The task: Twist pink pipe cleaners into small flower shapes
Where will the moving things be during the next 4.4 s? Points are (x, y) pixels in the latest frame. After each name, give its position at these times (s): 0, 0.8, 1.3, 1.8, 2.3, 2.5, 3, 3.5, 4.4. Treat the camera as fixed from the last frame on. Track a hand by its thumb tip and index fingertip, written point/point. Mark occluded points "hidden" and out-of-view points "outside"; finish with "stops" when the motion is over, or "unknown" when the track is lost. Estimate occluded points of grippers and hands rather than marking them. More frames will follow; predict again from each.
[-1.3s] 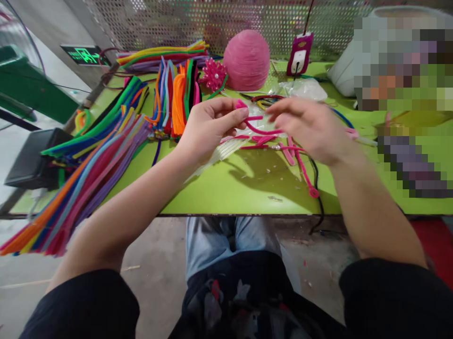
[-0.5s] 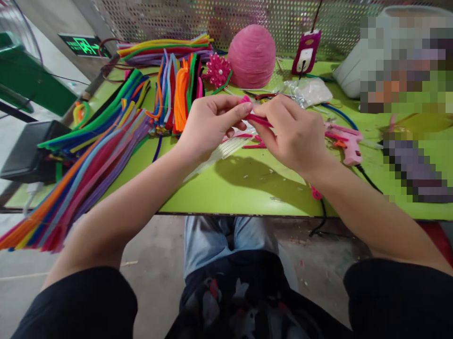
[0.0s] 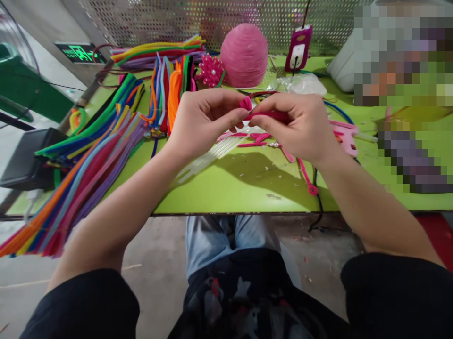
pink pipe cleaner flower: (247, 104) (252, 113) (253, 118) (250, 124) (249, 120) (252, 119) (253, 114) (249, 109) (253, 110)
left hand: (253, 114)/(249, 108) (246, 96)/(250, 102) (260, 119)/(251, 121) (259, 109)/(246, 127) (257, 95)/(246, 109) (259, 96)/(250, 113) (255, 102)/(246, 116) (247, 116)/(244, 108) (251, 109)/(245, 110)
right hand: (249, 118)/(248, 123) (258, 117)/(253, 123) (260, 117)/(251, 121) (255, 126)/(250, 129) (246, 108)/(250, 131) (248, 109)/(248, 131) (257, 115)/(258, 129) (255, 120)/(257, 125) (249, 117)/(257, 114)

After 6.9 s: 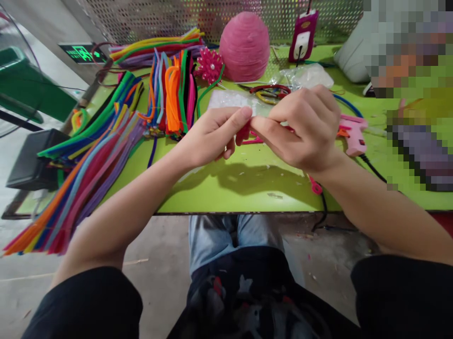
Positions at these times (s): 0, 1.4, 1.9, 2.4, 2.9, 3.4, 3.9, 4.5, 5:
pink pipe cleaner flower: (246, 127) (245, 104) (244, 103) (242, 111) (243, 106) (252, 108) (255, 109) (256, 113) (265, 117)
left hand: (256, 107)/(238, 136) (259, 113)/(239, 101) (245, 109)/(248, 100) (243, 117)/(241, 114) (240, 112)/(242, 109) (248, 108)/(239, 112) (256, 121)/(247, 121) (244, 127)/(243, 127) (251, 129)/(254, 129)
right hand: (259, 118)/(261, 126) (276, 100)/(281, 61) (266, 116)/(246, 110) (254, 124)/(253, 125) (255, 123)/(260, 101) (260, 123)/(248, 123) (262, 120)/(252, 115) (266, 129)/(253, 127) (273, 125)/(272, 140)

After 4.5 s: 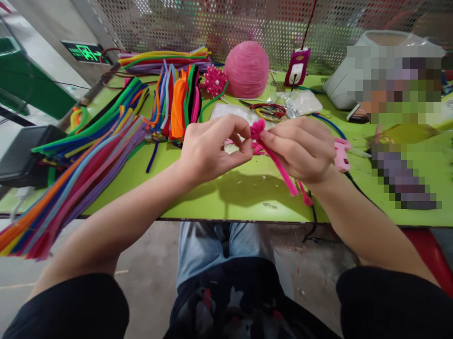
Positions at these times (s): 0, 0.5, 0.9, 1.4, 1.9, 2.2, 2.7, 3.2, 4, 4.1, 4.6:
pink pipe cleaner flower: (258, 130) (266, 135) (259, 126) (259, 131) (259, 127) (251, 119) (253, 127) (255, 136) (261, 128) (261, 128) (265, 131)
left hand: (245, 140)/(245, 140) (253, 143)/(257, 144) (247, 137)/(254, 138) (245, 149)/(252, 151) (262, 144)/(251, 130) (258, 131)/(248, 132) (258, 138)/(248, 139) (262, 152)/(253, 142) (260, 136)/(250, 140) (263, 139)/(249, 143) (259, 138)/(244, 142)
right hand: (265, 144)/(254, 141) (273, 142)/(271, 154) (260, 142)/(260, 139) (259, 135)/(264, 147) (256, 128)/(263, 141) (259, 130)/(261, 115) (262, 138)/(254, 139) (254, 143)/(261, 149) (254, 131)/(256, 125) (252, 131)/(254, 126) (247, 136)/(256, 136)

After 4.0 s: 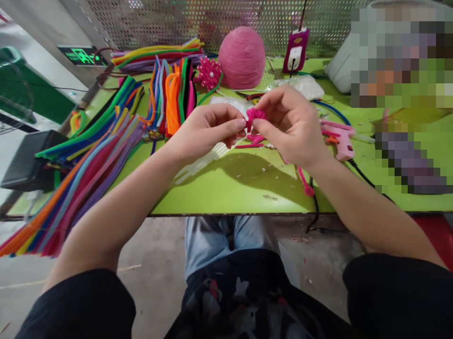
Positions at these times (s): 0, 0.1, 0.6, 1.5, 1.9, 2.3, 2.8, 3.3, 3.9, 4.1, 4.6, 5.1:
pink pipe cleaner flower: (255, 117) (255, 117) (260, 121) (258, 118) (250, 108) (252, 114) (250, 119) (247, 115) (253, 122) (251, 125) (247, 120) (248, 125)
left hand: (254, 126)/(245, 131) (257, 129)/(244, 134) (254, 128)/(239, 133) (254, 127)/(244, 132) (262, 123)/(240, 131) (258, 126)/(242, 131) (262, 125)/(248, 128) (260, 119)/(246, 121) (254, 114)/(243, 132) (258, 114)/(242, 136) (245, 125)/(243, 131) (247, 126)/(243, 133)
right hand: (247, 121)/(250, 114) (246, 121)/(248, 115) (240, 126)/(251, 126) (246, 124)/(253, 114) (256, 119)/(256, 113) (252, 122)/(259, 118) (255, 123)/(255, 125) (254, 116)/(254, 124) (250, 126)/(252, 126) (247, 128)/(257, 130) (239, 118)/(256, 140) (237, 119)/(255, 143)

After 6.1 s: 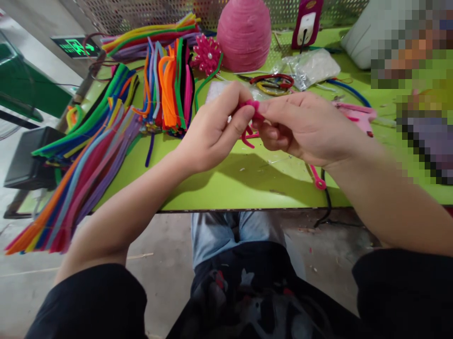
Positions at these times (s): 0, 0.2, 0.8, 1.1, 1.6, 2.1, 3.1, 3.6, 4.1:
pink pipe cleaner flower: (253, 109) (252, 105) (257, 107) (255, 113) (250, 116) (246, 99) (233, 114) (233, 113) (251, 119)
left hand: (258, 111)/(248, 122) (251, 96)/(241, 121) (256, 99)/(243, 122) (257, 110)/(248, 126) (252, 120)/(241, 127) (250, 89)/(237, 115) (248, 101)/(222, 124) (248, 110)/(218, 127) (247, 120)/(246, 131)
right hand: (242, 100)/(274, 128) (244, 102)/(265, 122) (261, 92)/(273, 120) (242, 109)/(264, 122) (237, 116)/(262, 126) (249, 111)/(257, 117) (259, 109)/(253, 117) (266, 87)/(265, 92) (259, 112)/(264, 114)

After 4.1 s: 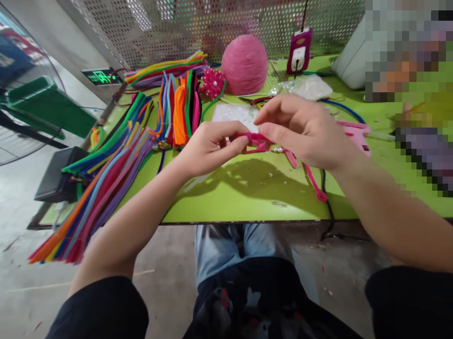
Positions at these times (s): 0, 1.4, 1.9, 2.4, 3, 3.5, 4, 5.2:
pink pipe cleaner flower: (251, 138) (250, 137) (250, 127) (246, 127) (256, 128) (248, 135) (241, 132) (241, 136)
left hand: (248, 140)/(247, 149) (247, 140)/(256, 132) (257, 129)/(250, 128) (246, 131)/(249, 125) (246, 137)/(252, 134) (258, 135)/(247, 138) (258, 138)/(250, 135) (245, 140)/(244, 139)
right hand: (258, 134)/(263, 135) (243, 132)/(256, 137) (251, 128)/(260, 130) (263, 117)/(270, 120) (254, 119)/(269, 134) (260, 145)/(263, 148) (253, 132)/(267, 133) (255, 135)/(255, 139)

